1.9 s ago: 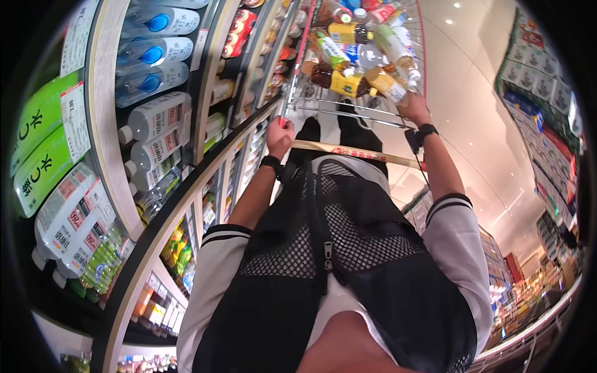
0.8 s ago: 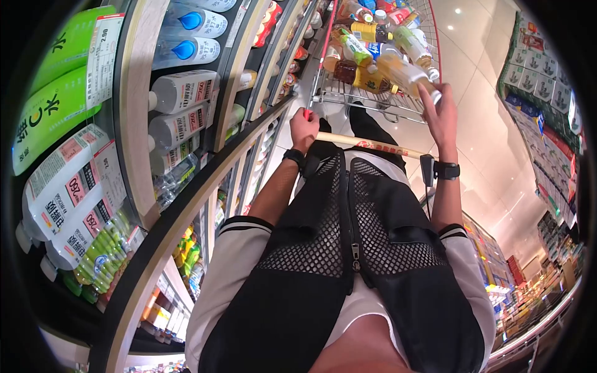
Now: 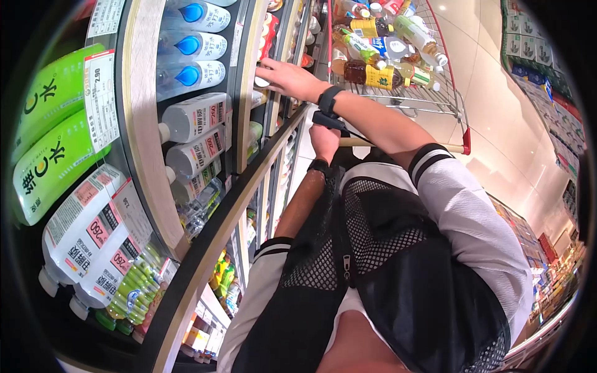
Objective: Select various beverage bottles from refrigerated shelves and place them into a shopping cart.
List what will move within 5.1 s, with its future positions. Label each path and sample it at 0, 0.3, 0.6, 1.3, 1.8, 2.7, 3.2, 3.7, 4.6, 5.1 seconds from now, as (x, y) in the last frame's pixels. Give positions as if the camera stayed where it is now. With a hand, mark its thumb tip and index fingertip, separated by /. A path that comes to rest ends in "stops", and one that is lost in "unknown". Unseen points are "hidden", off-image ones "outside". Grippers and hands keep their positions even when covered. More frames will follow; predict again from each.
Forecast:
red-trimmed wire shopping cart: (392, 70) (393, 69) (397, 64) (391, 72) (389, 67) (394, 78) (393, 79) (395, 71) (396, 84) (405, 114)
tea bottle with pale green and white label: (416, 35) (416, 35) (416, 35) (416, 35) (419, 35) (272, 130) (257, 128) (257, 121) (257, 139) (257, 139)
left hand: (336, 117)/(334, 112) (326, 115)/(337, 110) (335, 117)/(333, 114) (333, 117)/(329, 122) (330, 117)/(324, 123) (334, 120)/(325, 112) (338, 128)/(329, 121) (333, 122)/(327, 119) (333, 128)/(330, 130) (333, 211)/(333, 211)
right hand: (270, 83)/(257, 71) (247, 79)/(241, 70) (266, 79)/(260, 66) (449, 54)/(448, 58) (439, 44)/(430, 48) (299, 138)/(294, 123) (269, 132)/(253, 129) (251, 131)/(246, 117) (438, 146)/(442, 134) (436, 149)/(442, 143)

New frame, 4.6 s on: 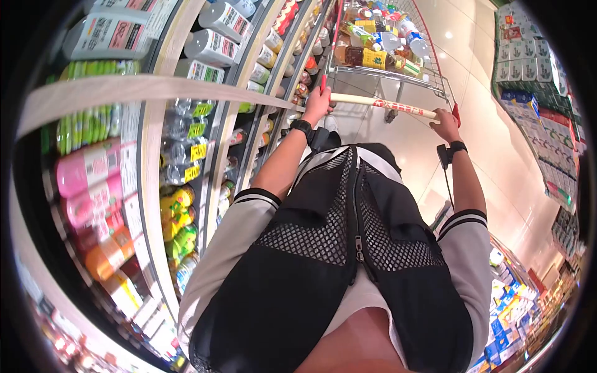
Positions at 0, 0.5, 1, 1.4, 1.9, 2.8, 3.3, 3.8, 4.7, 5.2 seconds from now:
red-trimmed wire shopping cart: (387, 54) (396, 81) (389, 95) (382, 111) (381, 142) (387, 152) (387, 144) (384, 150) (391, 139) (388, 136)
tea bottle with pink and white label: (356, 15) (356, 15) (356, 15) (356, 15) (356, 15) (356, 15) (356, 15) (356, 15) (356, 15) (378, 88)
left hand: (330, 85)/(327, 92) (319, 188)/(319, 190) (332, 182)/(328, 175) (308, 188)/(302, 181) (306, 168)/(300, 162) (318, 169)/(313, 169) (317, 171)/(313, 170) stops
right hand: (429, 120)/(432, 110) (427, 121)/(432, 116) (413, 157)/(420, 155) (405, 186)/(414, 182) (392, 217)/(399, 215) (400, 227)/(403, 222) (363, 137)/(377, 137) (372, 152)/(381, 145) (390, 141)/(392, 139) (380, 93)/(380, 98)

